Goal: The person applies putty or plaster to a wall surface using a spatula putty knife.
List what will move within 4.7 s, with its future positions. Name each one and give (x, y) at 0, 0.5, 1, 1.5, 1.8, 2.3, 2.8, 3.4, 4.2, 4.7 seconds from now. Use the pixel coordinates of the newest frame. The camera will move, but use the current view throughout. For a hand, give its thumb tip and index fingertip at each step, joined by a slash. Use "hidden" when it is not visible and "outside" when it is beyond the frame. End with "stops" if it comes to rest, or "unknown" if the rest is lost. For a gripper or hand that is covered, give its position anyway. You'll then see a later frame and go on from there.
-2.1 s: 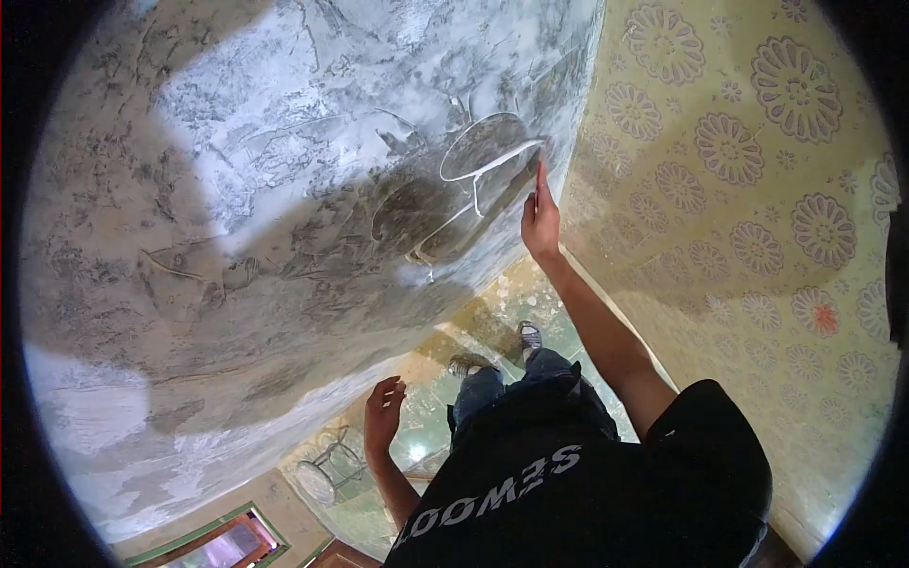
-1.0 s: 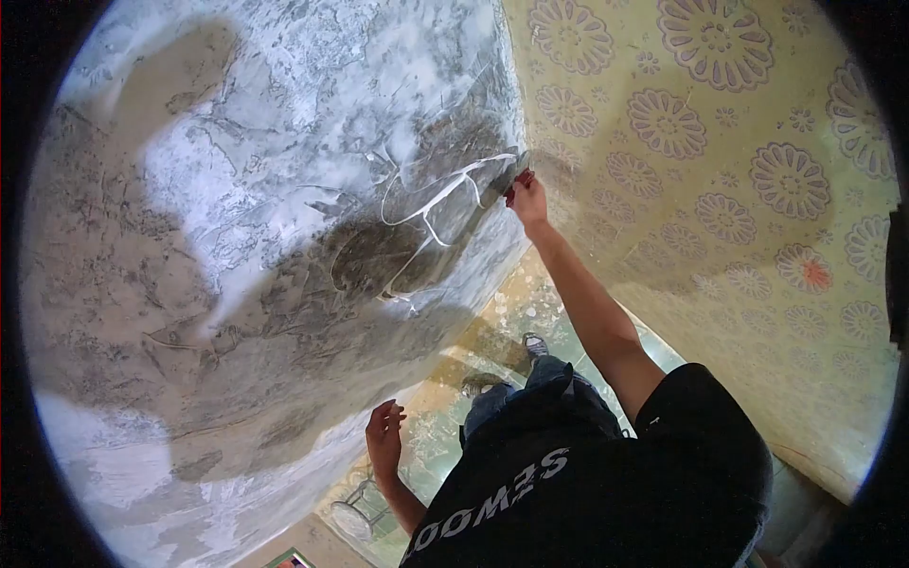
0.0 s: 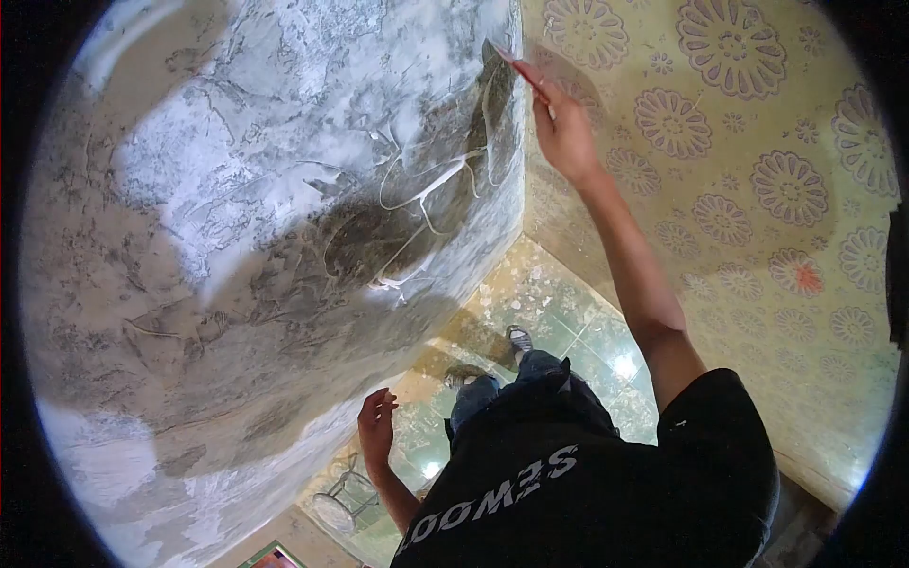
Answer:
red putty knife: (520, 68) (496, 193) (519, 161) (514, 68) (504, 81) (526, 168) (509, 176) (534, 157) (529, 182) (466, 222)
left hand: (388, 396)/(386, 389) (386, 399)/(385, 393) (381, 406)/(382, 402) (380, 387)/(382, 380) (371, 391)/(372, 384) (372, 394)/(372, 388) (378, 407)/(377, 400) (387, 378)/(386, 371) (390, 375)/(389, 368) (381, 413)/(381, 408)
right hand: (542, 98)/(524, 69) (512, 213)/(493, 186) (519, 159)/(515, 153) (530, 68)/(520, 64) (527, 97)/(503, 65) (528, 174)/(522, 165) (505, 176)/(500, 173) (530, 165)/(528, 147) (529, 192)/(523, 178) (475, 239)/(462, 213)

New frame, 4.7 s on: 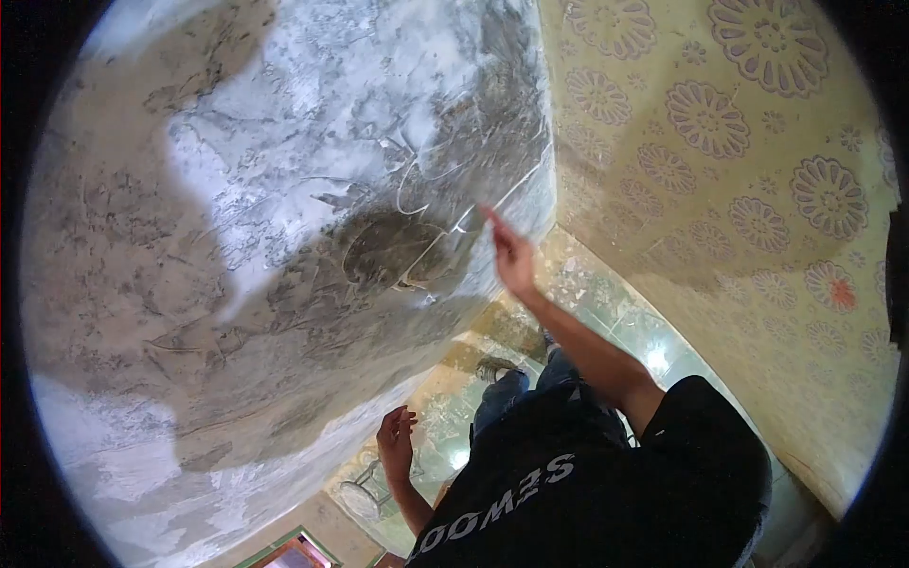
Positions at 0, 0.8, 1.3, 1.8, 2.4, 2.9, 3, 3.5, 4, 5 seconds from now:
red putty knife: (493, 222) (494, 193) (515, 239) (467, 248) (320, 401) (504, 199) (486, 218) (320, 368) (404, 346) (525, 33)
left hand: (405, 413)/(406, 408) (417, 410)/(417, 402) (391, 416)/(393, 407) (389, 432)/(390, 424) (389, 432)/(389, 423) (382, 439)/(383, 432) (380, 436)/(382, 429) (379, 426)/(380, 418) (379, 438)/(379, 430) (416, 405)/(416, 398)
right hand: (502, 239)/(488, 212) (483, 203)/(489, 182) (517, 244)/(514, 234) (470, 258)/(468, 237) (325, 421)/(320, 408) (506, 199)/(499, 190) (485, 222)/(481, 209) (321, 372)/(320, 376) (414, 356)/(411, 327) (516, 48)/(527, 1)

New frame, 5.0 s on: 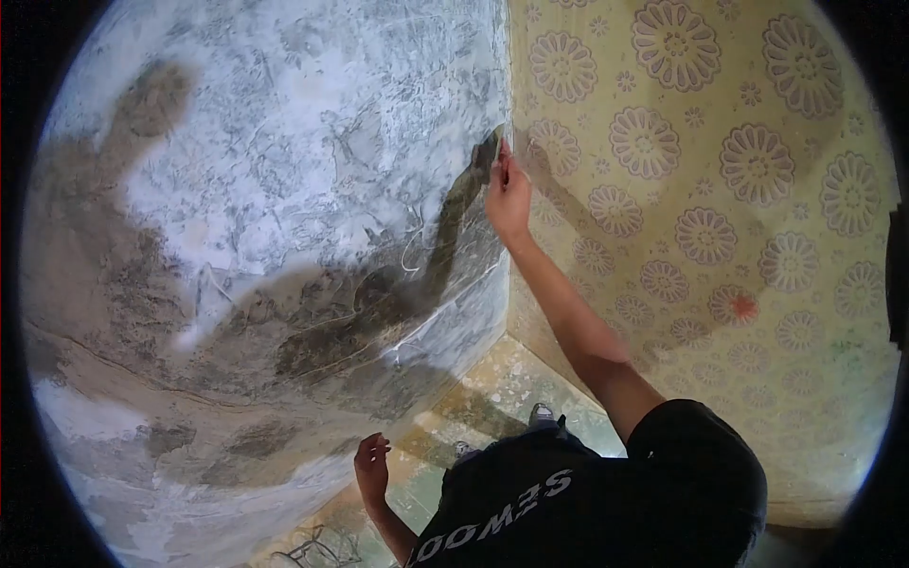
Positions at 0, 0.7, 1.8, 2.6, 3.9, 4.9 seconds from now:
red putty knife: (504, 156) (495, 147) (511, 207) (421, 264) (478, 159) (357, 243)
left hand: (381, 440)/(380, 437) (394, 426)/(393, 423) (395, 418)/(393, 413) (380, 442)/(378, 438) unknown
right hand: (498, 165)/(508, 136) (487, 166)/(501, 130) (503, 221)/(515, 189) (420, 283)/(424, 250) (481, 155)/(479, 136) (352, 244)/(361, 214)

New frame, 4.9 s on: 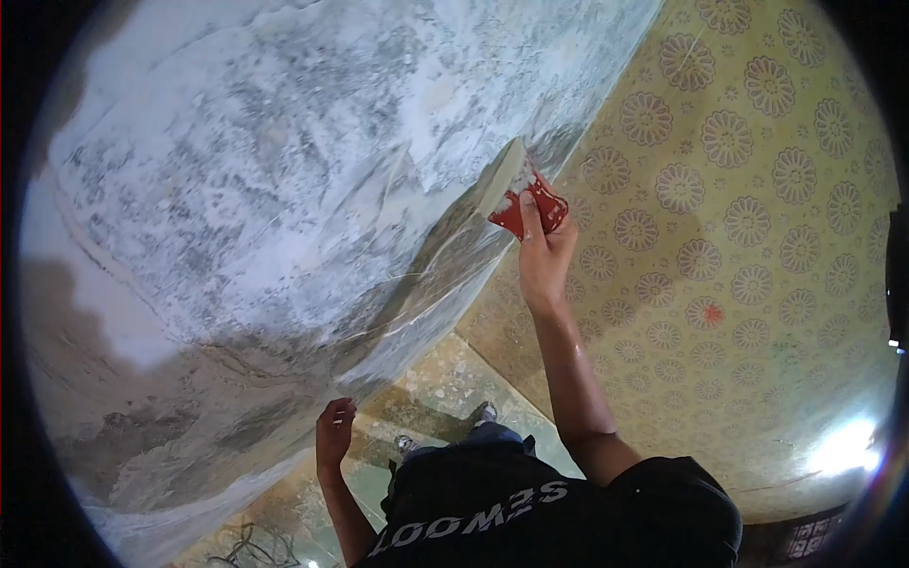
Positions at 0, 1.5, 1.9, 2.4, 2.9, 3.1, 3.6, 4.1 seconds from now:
red putty knife: (523, 196) (422, 328) (592, 195) (569, 192) (520, 212) (481, 240) (351, 343) (558, 233)
left hand: (352, 406)/(350, 400) (434, 410)/(436, 398) (436, 402)/(431, 396) (455, 386)/(448, 383) (426, 390)/(421, 384) (412, 397)/(408, 391) (387, 420)/(382, 408) (413, 409)/(409, 402)
right hand: (527, 195)/(529, 172) (448, 368)/(429, 317) (593, 198)/(587, 190) (566, 198)/(570, 178) (519, 234)/(525, 204) (476, 268)/(490, 226) (361, 397)/(359, 340) (555, 238)/(555, 223)

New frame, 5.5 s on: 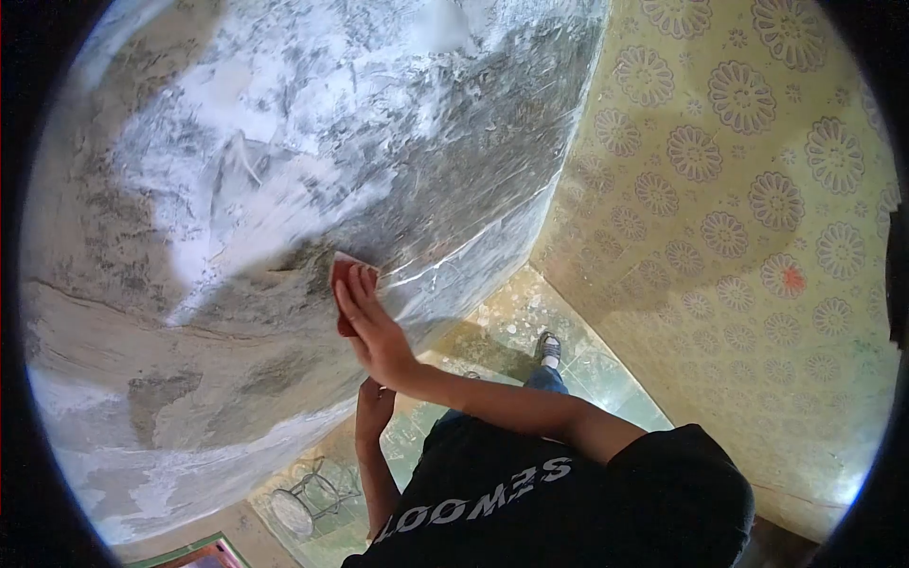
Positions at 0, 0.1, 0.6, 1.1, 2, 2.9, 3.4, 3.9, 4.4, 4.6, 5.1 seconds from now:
red putty knife: (351, 287) (330, 305) (547, 196) (597, 129) (442, 197) (568, 214) (562, 192) (525, 213) (432, 273) (387, 321) (559, 209)
left hand: (397, 379)/(396, 370) (393, 384)/(386, 368) (419, 367)/(419, 359) (455, 332)/(453, 327) (409, 361)/(410, 352) (404, 394)/(404, 388) (423, 375)/(420, 372) (422, 365)/(419, 361) (391, 391)/(389, 386) (384, 401)/(383, 396) (400, 385)/(399, 378)
right hand: (351, 331)/(340, 283) (332, 347)/(316, 300) (556, 206)/(551, 187) (599, 134)/(597, 119) (449, 226)/(443, 181) (571, 214)/(570, 208) (561, 195)/(564, 187) (523, 218)/(525, 208) (425, 293)/(435, 258) (392, 334)/(390, 302) (562, 212)/(559, 206)

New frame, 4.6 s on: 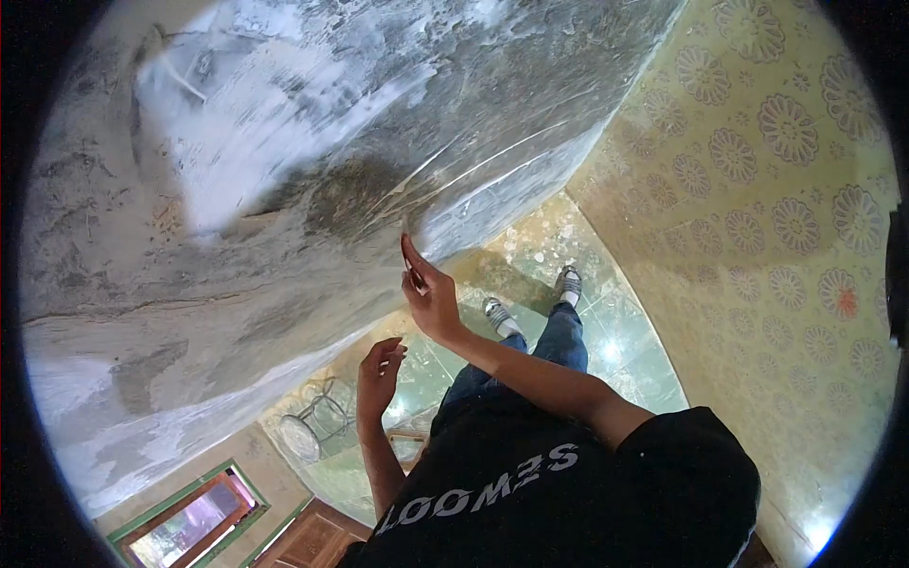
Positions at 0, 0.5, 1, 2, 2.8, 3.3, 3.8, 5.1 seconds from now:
red putty knife: (409, 258) (621, 145) (568, 146) (484, 205) (307, 313) (552, 191) (422, 246) (642, 117)
left hand: (400, 349)/(399, 341) (420, 332)/(418, 323) (438, 328)/(435, 319) (384, 374)/(383, 364) (344, 336)/(344, 313) (372, 371)/(377, 358) (408, 372)/(389, 356) unknown
right hand: (414, 274)/(414, 235) (624, 148)/(622, 141) (563, 151)/(567, 133) (487, 213)/(480, 194) (315, 338)/(296, 287) (550, 201)/(552, 175) (428, 267)/(424, 236) (643, 120)/(647, 103)

